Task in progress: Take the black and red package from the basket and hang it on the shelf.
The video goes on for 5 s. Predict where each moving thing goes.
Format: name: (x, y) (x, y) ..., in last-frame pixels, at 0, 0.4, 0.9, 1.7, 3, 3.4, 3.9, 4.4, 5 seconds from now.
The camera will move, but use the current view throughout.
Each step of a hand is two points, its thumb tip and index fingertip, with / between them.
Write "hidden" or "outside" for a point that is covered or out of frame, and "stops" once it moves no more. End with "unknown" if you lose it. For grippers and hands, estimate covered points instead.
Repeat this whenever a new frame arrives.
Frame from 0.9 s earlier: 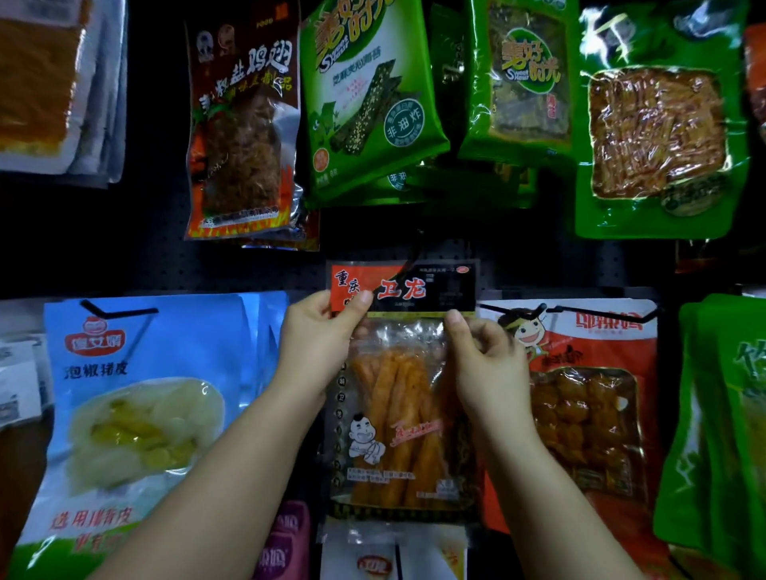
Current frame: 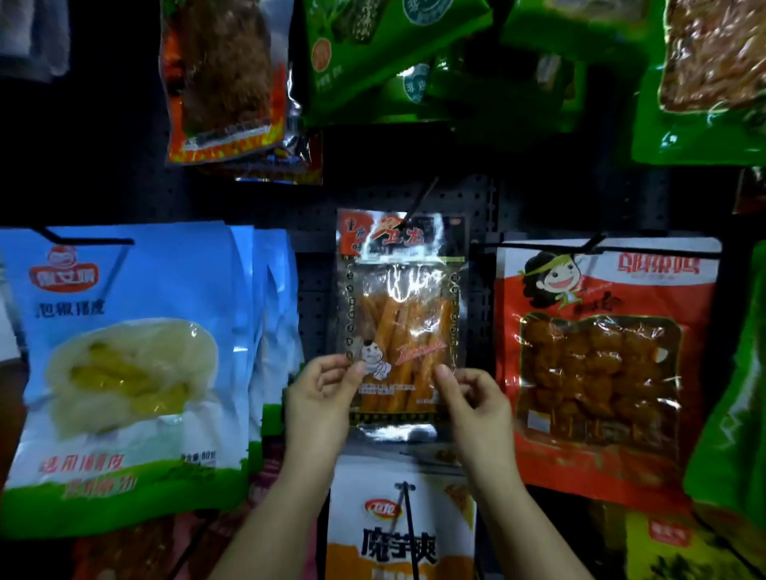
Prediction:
black and red snack package: hidden hidden hidden outside outside hidden hidden hidden (357, 356)
black and red snack package: hidden hidden hidden outside hidden hidden hidden hidden (545, 407)
left hand: (361, 359)/(351, 357) (340, 465)/(328, 448) outside outside outside outside outside (378, 195)/(385, 210) (411, 87)/(414, 85)
right hand: (436, 366)/(440, 381) (453, 446)/(471, 440) unknown

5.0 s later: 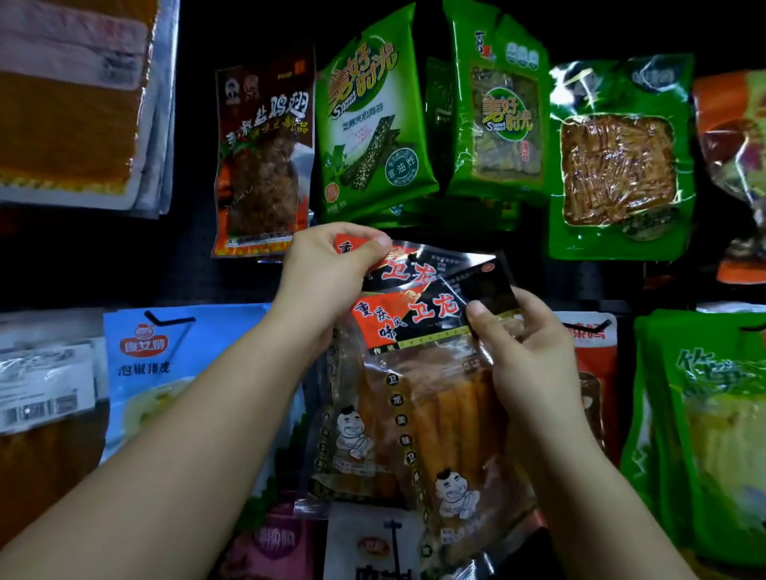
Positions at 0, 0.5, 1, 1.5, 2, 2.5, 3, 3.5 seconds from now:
black and red snack package: (452, 425) (438, 434) (417, 442) (426, 444) (401, 436) (396, 397) (400, 407) (386, 395)
left hand: (389, 234)/(390, 234) (384, 267)/(383, 270) (366, 308)/(366, 312) (366, 319)/(340, 302) (375, 303)/(389, 312) (367, 248)/(379, 258) (367, 300)/(369, 308) (358, 328)/(356, 335)
right hand: (470, 299)/(475, 289) (464, 336)/(481, 306) (433, 349)/(441, 340) (442, 358)/(447, 361) (465, 296)/(454, 328) (455, 234)/(453, 273) (433, 300)/(440, 309) (429, 329)/(425, 354)

